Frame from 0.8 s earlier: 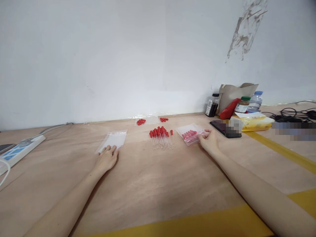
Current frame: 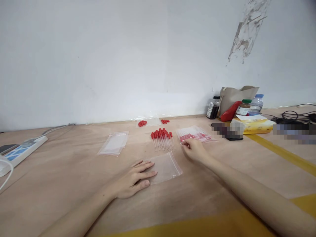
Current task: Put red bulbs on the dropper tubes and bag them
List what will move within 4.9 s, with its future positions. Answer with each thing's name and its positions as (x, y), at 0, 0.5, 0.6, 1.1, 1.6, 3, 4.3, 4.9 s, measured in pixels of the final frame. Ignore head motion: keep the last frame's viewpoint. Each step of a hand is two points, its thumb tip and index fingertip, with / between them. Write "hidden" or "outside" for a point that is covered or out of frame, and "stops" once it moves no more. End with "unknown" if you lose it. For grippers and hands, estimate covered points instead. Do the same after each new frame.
dropper with red bulb: (172, 139) (176, 137) (177, 137) (187, 150) (179, 164) hidden (165, 171) (166, 171)
right hand: (184, 145)/(181, 147) (172, 139)/(173, 134) (174, 138)/(177, 131) (184, 148)/(191, 139) (185, 163)/(186, 160) unknown

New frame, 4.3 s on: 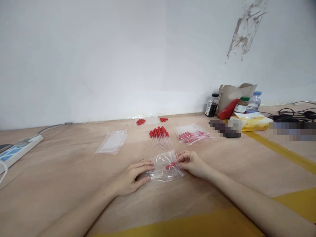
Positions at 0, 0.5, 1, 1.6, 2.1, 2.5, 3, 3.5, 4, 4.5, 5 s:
dropper with red bulb: hidden hidden (174, 135) (188, 149) (186, 154) (179, 158) (171, 163) (168, 166) stops

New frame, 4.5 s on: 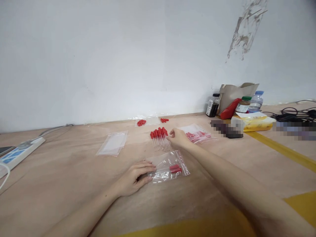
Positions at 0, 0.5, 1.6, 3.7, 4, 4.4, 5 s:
dropper with red bulb: hidden (169, 136) (196, 146) (168, 166) (168, 166) (168, 166) hidden
dropper with red bulb: hidden hidden hidden (177, 137) (194, 141) (187, 148) (173, 160)
right hand: (168, 136)/(170, 135) (167, 137)/(169, 136) (191, 143)/(199, 133) (174, 131)/(176, 124) (193, 137)/(197, 128) (188, 144)/(193, 139) (180, 159)/(182, 155)

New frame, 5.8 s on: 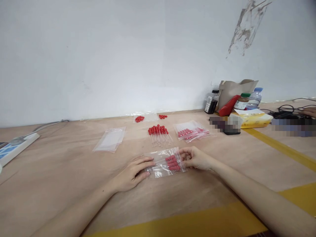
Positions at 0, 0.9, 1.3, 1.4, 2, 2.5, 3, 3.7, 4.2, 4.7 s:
clear zip bag: (165, 163) (165, 161) (165, 161) (166, 162) (166, 162) (166, 161) (166, 161) (165, 161) (165, 164) (186, 129)
dropper with red bulb: hidden hidden hidden (173, 135) (189, 143) (188, 145) (177, 152) (165, 159) (166, 160) hidden
left hand: (149, 172)/(157, 164) (149, 173)/(157, 163) (149, 173)/(158, 162) (149, 173)/(158, 162) (149, 172)/(158, 162) (148, 172)/(157, 162) (148, 172)/(157, 161) (149, 172)/(157, 160) (149, 173)/(158, 162) (130, 151)/(128, 143)
right hand: (180, 167)/(176, 157) (167, 137)/(167, 132) (170, 136)/(170, 133) (171, 135)/(171, 133) (186, 139)/(193, 129) (188, 141)/(194, 139) (182, 148)/(184, 145) (178, 150)/(177, 145) (175, 153)/(181, 156) (196, 124)/(201, 127)

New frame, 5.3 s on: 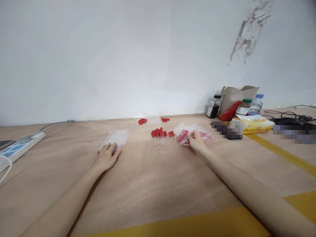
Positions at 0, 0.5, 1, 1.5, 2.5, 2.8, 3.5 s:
clear zip bag: (114, 140) (117, 141) (147, 161) (166, 173) (170, 171) (171, 170) (173, 170)
dropper with red bulb: hidden hidden (171, 138) (170, 139) (189, 151) (183, 158) (176, 167)
left hand: (119, 149)/(116, 144) (118, 149)/(119, 151) (153, 176)/(154, 178) (147, 195)/(155, 187) (154, 186)/(161, 176) (155, 185)/(160, 169) (157, 182)/(166, 169)
right hand: (185, 134)/(190, 135) (190, 139)/(193, 134) (178, 139)/(175, 139) (172, 136)/(172, 131) (188, 148)/(195, 143) (189, 156)/(189, 154) (183, 168)/(184, 165)

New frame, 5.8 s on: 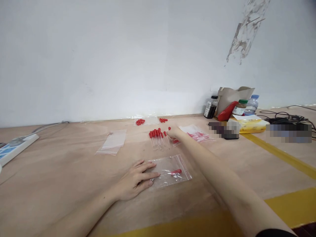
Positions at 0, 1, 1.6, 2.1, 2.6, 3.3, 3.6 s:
dropper with red bulb: (169, 136) (185, 159) (170, 170) stops
dropper with red bulb: hidden hidden hidden (165, 138) (174, 142) (190, 151) (182, 158)
right hand: (168, 133)/(168, 129) (189, 155)/(191, 152) (183, 167)/(181, 164) (176, 143)/(176, 142) unknown

